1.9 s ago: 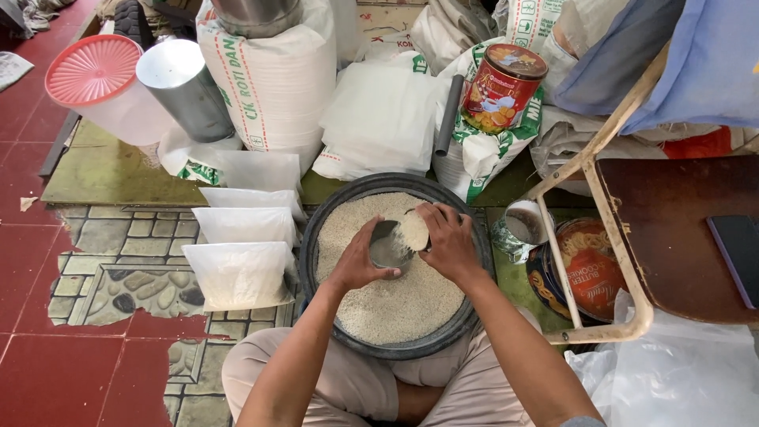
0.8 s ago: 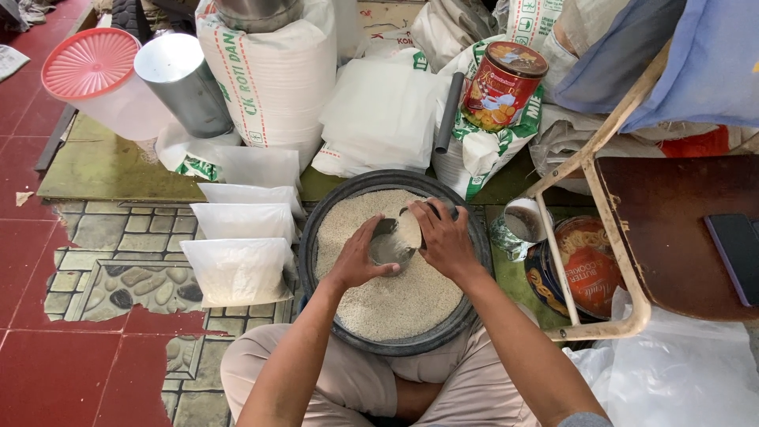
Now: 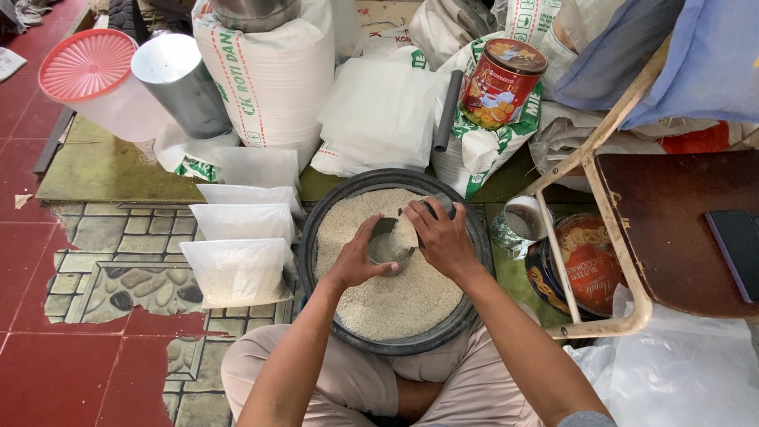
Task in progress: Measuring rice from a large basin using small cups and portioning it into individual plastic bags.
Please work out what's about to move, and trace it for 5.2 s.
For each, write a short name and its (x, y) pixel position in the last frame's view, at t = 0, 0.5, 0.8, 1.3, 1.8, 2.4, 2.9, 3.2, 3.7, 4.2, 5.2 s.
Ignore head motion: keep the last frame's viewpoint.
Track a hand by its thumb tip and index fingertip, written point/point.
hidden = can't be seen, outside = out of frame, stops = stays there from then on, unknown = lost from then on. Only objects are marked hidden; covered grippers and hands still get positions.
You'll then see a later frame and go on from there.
small shiny metal cup: (421, 218) (420, 212) (418, 208) (425, 207) (420, 207) (418, 202) (426, 205) (415, 212) (420, 197) (426, 183) (425, 219)
right hand: (425, 236)/(405, 206) (418, 228)/(396, 203) (414, 224)/(392, 201) (427, 222)/(400, 201) (421, 221)/(393, 204) (414, 215)/(385, 198) (427, 218)/(398, 203) (413, 226)/(383, 211) (418, 210)/(389, 195) (415, 197)/(389, 184) (426, 240)/(413, 196)

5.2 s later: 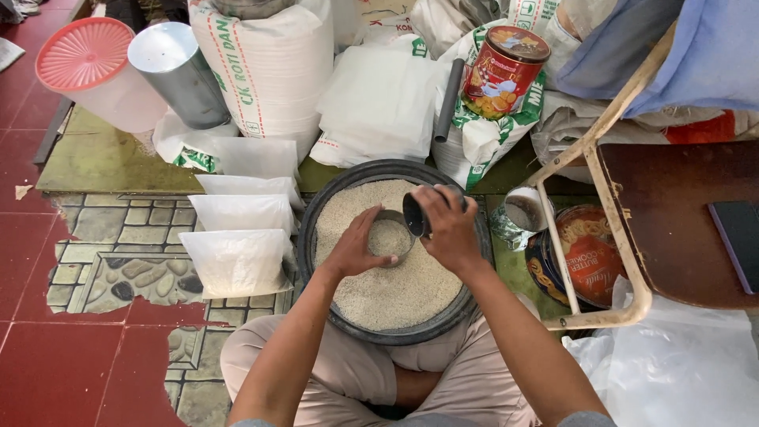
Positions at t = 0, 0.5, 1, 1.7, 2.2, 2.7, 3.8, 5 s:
small shiny metal cup: (425, 212) (450, 244) (442, 268) (396, 255) (372, 258) (360, 258) stops
wide dull metal measuring cup: (388, 237) (393, 225) (389, 191) stops
green and white patterned mug: (519, 216) (519, 216) (519, 216) (519, 216) (519, 216) (527, 217) (437, 241) (433, 233)
left hand: (396, 262)/(380, 206) (401, 249)/(396, 194) (394, 209)/(388, 160) (372, 260)/(370, 213) (381, 285)/(373, 233) (366, 280)/(358, 233) stops
right hand: (426, 233)/(412, 189) (430, 262)/(464, 222) (433, 283)/(454, 244) (382, 274)/(408, 233) (448, 230)/(450, 230) (533, 227)/(521, 241) (456, 258)/(462, 268) (430, 263)/(439, 221)

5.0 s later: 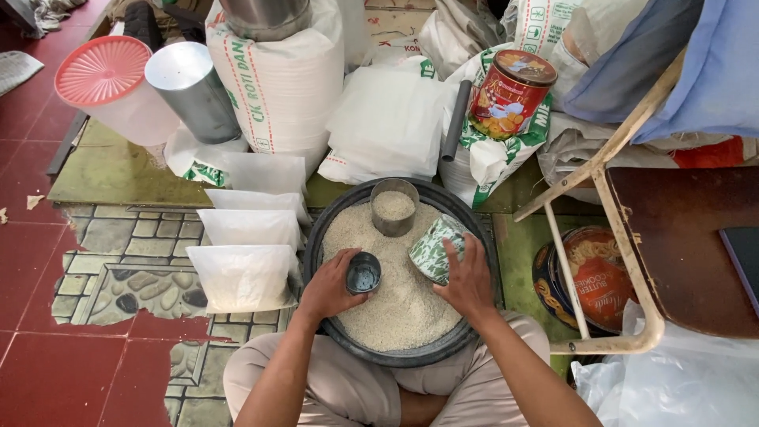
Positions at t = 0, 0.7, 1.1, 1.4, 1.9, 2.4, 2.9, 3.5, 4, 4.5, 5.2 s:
green and white patterned mug: (440, 249) (420, 274) (415, 287) (417, 286) (422, 275) (418, 263) (414, 254) (411, 242) (411, 234) (409, 229) (407, 224)
right hand: (437, 279)/(446, 237) (420, 304)/(422, 258) (416, 297)/(428, 268) (437, 280)/(449, 297) (441, 280)/(435, 303) (433, 281)/(455, 299) (419, 281)/(449, 295) (403, 278)/(435, 285) (399, 275)/(432, 283) (397, 272)/(428, 278) (396, 267)/(428, 274)

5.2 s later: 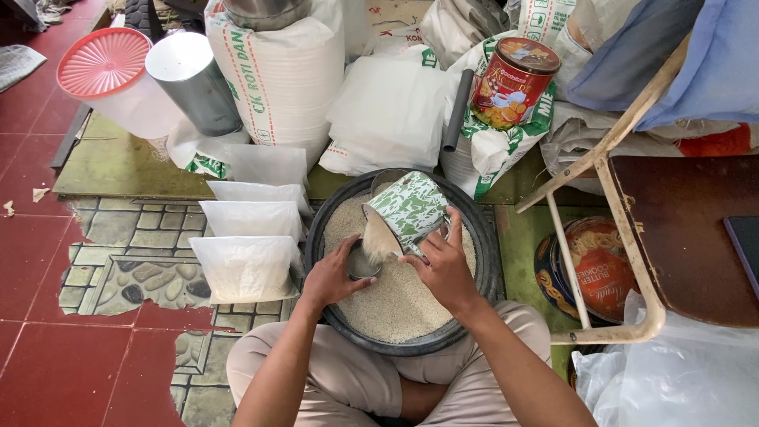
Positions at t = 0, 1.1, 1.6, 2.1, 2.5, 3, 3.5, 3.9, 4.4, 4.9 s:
green and white patterned mug: (407, 212) (399, 205) (396, 204) (395, 202) (416, 205) (491, 207) (528, 219) (522, 230) stops
right hand: (396, 257)/(428, 263) (393, 253)/(422, 259) (388, 253)/(418, 257) (387, 249)/(418, 256) (420, 236)/(446, 255) (516, 225)/(516, 245) (542, 232)/(538, 254) (536, 232)/(530, 247) (532, 242)/(518, 256) (489, 210)/(512, 201)

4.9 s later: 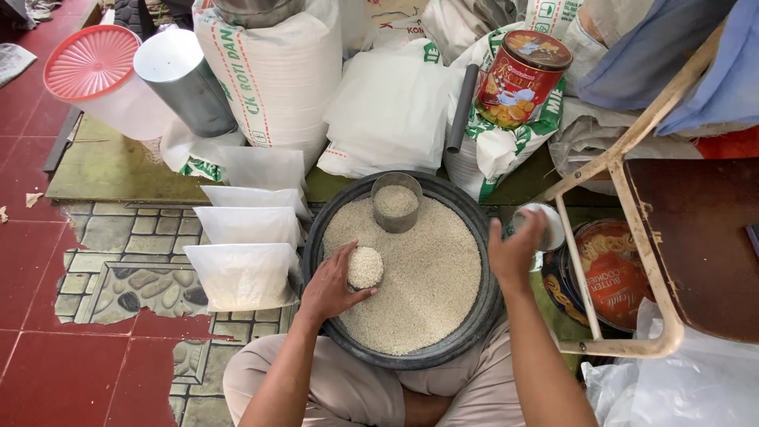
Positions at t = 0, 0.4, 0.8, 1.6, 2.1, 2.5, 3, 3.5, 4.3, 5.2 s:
gray plastic pipe: (463, 108) (465, 110) (465, 110) (415, 236) (388, 268) (376, 293) (369, 290) (360, 282) (362, 276) (357, 269)
left hand: (377, 291)/(356, 239) (380, 288)/(359, 237) (379, 289)/(357, 238) (372, 293)/(352, 243) (363, 286)/(316, 231) (319, 254)/(326, 243) (320, 239)/(329, 244) (316, 235)/(325, 235) (368, 228)/(368, 212) (342, 237)/(352, 211)
right hand: (496, 218)/(521, 208) (452, 146)/(478, 146) (458, 141)/(457, 144) (451, 278)/(450, 260) (433, 295)/(432, 276) (418, 317)/(415, 296) (399, 326)/(400, 301) (387, 319)/(381, 291) (379, 311)/(372, 279) (368, 307)/(363, 276)

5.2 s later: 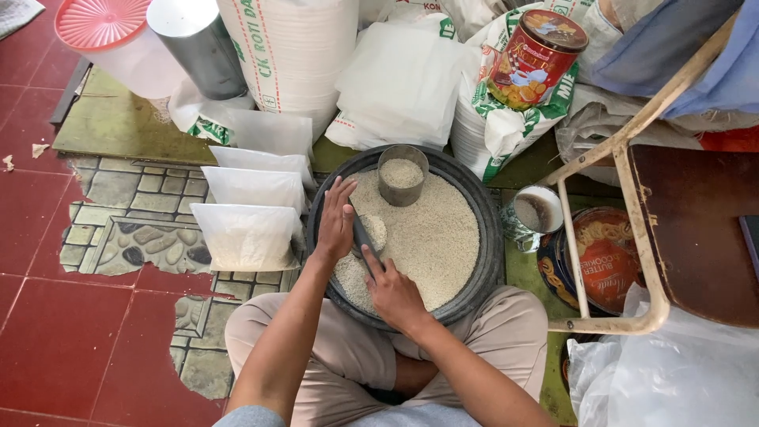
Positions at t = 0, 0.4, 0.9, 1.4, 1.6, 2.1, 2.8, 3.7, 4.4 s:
gray plastic pipe: (362, 237) (366, 229) (371, 224) (380, 244) (431, 226) (476, 182) (469, 88) stops
left hand: (348, 205)/(358, 181) (357, 205)/(345, 182) (355, 204)/(345, 183) (350, 205)/(342, 183) (328, 212)/(329, 182) (351, 234)/(343, 200) (355, 238)/(348, 200) (366, 246)/(352, 203) (365, 258)/(353, 204)
right hand: (369, 276)/(366, 246) (373, 272)/(372, 242) (382, 265)/(379, 235) (400, 279)/(393, 250) (439, 261)/(447, 231) (474, 221)/(489, 194) (453, 120)/(472, 97) (460, 169)/(467, 147) (362, 268)/(384, 222)

